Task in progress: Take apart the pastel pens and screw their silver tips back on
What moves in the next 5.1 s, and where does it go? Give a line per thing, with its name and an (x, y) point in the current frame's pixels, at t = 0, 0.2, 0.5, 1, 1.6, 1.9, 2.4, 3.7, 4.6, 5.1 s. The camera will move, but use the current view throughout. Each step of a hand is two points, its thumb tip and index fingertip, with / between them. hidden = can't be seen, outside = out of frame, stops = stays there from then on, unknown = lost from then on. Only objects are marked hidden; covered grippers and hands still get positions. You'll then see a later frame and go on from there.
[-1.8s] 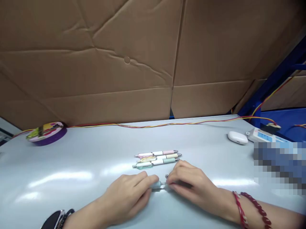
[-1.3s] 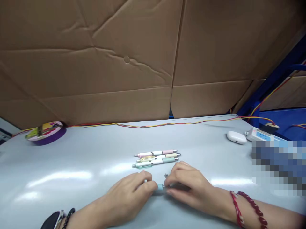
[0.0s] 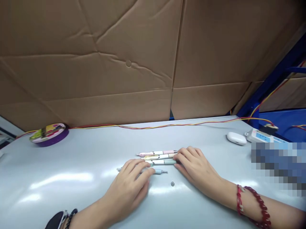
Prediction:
blue and white pen: (143, 170) (143, 170) (147, 178) (153, 183) stops
mint green and white pen: (157, 162) (157, 161) (158, 171) (152, 177) (153, 174) (152, 172) (152, 176) (152, 176) (148, 186) (149, 185)
silver pen tip: hidden hidden hidden (176, 172) (175, 168) (173, 168) (173, 171) (172, 173) (171, 186) (171, 184)
left hand: (145, 179)/(156, 174) (146, 180)/(156, 175) (149, 184)/(156, 179) (148, 181)/(150, 180) (150, 179)/(150, 176) (148, 175)/(150, 176) (145, 176)/(153, 174) (148, 174)/(152, 176) (148, 187)/(166, 186) (148, 187)/(165, 184)
right hand: (176, 162)/(176, 163) (178, 157)/(181, 166) (183, 157)/(189, 174) (179, 172)/(177, 175) (177, 169)/(176, 174) (177, 168)/(175, 172) (180, 170)/(175, 173) (177, 174)/(173, 172) (177, 185)/(174, 187) (178, 184)/(174, 187)

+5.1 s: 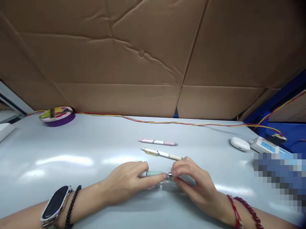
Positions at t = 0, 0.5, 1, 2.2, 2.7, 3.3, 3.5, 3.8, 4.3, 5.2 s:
mint green and white pen: (148, 174) (148, 173) (155, 170) (147, 171) (143, 170) stops
yellow and white pen: (163, 154) (163, 154) (163, 154) (165, 147) (161, 192) (156, 187) (153, 194) (155, 187) (154, 188) (146, 193)
silver pen tip: hidden hidden hidden hidden hidden (181, 175) (179, 184) (177, 177) (173, 179) (179, 180)
left hand: (147, 176)/(163, 176) (146, 174)/(163, 177) (144, 170)/(154, 168) (147, 179)/(156, 176) (152, 194)/(158, 194) (154, 198)/(152, 189) (153, 199)/(150, 198) (153, 187)/(151, 197) (153, 183)/(148, 197) (150, 195)/(155, 189)
right hand: (177, 177)/(173, 179) (173, 179)/(174, 180) (176, 171)/(172, 172) (180, 151)/(180, 155) (182, 187)/(189, 197) (184, 179)/(187, 189) (179, 178)/(188, 192) (177, 178)/(177, 182) (175, 176)/(175, 182) (181, 180)/(178, 181)

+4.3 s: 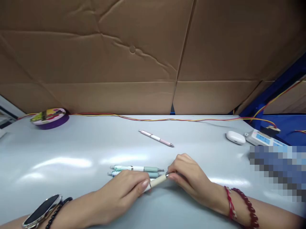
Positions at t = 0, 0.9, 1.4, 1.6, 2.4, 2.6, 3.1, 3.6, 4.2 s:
yellow and white pen: (148, 186) (139, 193) (140, 156) (141, 158) (138, 159) (137, 157) stops
pink and white pen: (156, 139) (156, 139) (156, 139) (156, 139) (156, 139) (156, 139) (156, 139) (163, 138) (163, 158)
silver pen tip: (168, 176) (173, 176) (172, 156) (169, 156) (170, 156) (171, 161) stops
silver pen tip: (172, 146) (172, 146) (172, 146) (172, 146) (172, 146) (172, 146) (172, 147) (181, 139) (185, 160)
left hand: (149, 181)/(145, 195) (145, 193)/(150, 187) (136, 156)/(142, 155) (135, 156)/(140, 159) (137, 161)/(142, 159) (142, 173)/(147, 162) (138, 172)/(152, 163) (138, 182)/(148, 179) (136, 172)/(145, 172)
right hand: (171, 173)/(171, 178) (176, 177)/(173, 178) (175, 159)/(171, 158) (173, 159)/(171, 160) (176, 161)/(169, 157) (176, 163)/(168, 157) (175, 147)/(174, 148) (184, 136)/(186, 148) (180, 137)/(178, 140)

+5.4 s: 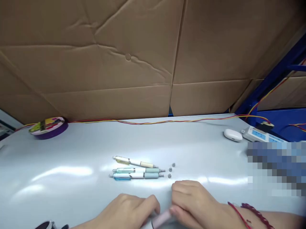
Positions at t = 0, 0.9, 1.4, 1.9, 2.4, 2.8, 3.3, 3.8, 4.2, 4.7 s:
pink and white pen: (152, 224) (159, 199) (159, 196) (158, 193) (158, 193) (158, 192) (148, 188) (147, 189) (147, 193) (147, 193)
silver pen tip: hidden (169, 198) (167, 195) (167, 192) (167, 193) (166, 190) (169, 187) (169, 187) (177, 148) (173, 158)
right hand: (171, 205)/(177, 214) (169, 202)/(172, 198) (169, 195)/(167, 195) (167, 202)/(166, 191) (168, 193)/(164, 190) (168, 193)/(164, 190) (171, 188)/(168, 189) (174, 193)/(167, 189) (179, 152)/(176, 151) (177, 159)/(168, 159)

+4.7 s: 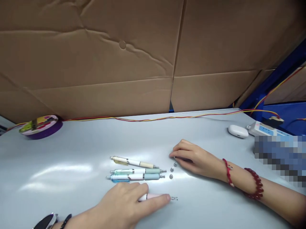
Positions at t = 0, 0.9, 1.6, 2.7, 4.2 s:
right hand: (178, 159)/(169, 159) (180, 166)/(168, 157) (179, 162)/(168, 159) (179, 160)/(169, 158) (181, 162)/(168, 152)

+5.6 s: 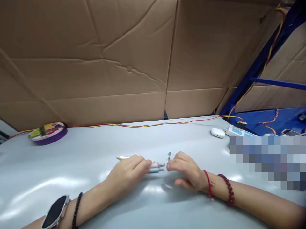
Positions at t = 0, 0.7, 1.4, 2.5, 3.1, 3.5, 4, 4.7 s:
blue and white pen: (151, 170) (151, 170) (151, 161) (143, 156) (150, 165) (154, 166) stops
pink and white pen: (153, 165) (142, 153) stops
left hand: (148, 168)/(150, 168) (144, 173)/(148, 148) (141, 166)/(145, 161) (138, 164)/(136, 168) (142, 173)/(144, 174) (145, 178)/(147, 180) (146, 179)/(146, 182) (148, 179)/(146, 183)
right hand: (177, 182)/(167, 170) (175, 148)/(168, 148) (176, 155)/(166, 154) (173, 154)/(167, 155) (173, 169)/(171, 168) (175, 165)/(174, 165) (173, 168)/(169, 167) (172, 172)/(170, 168)

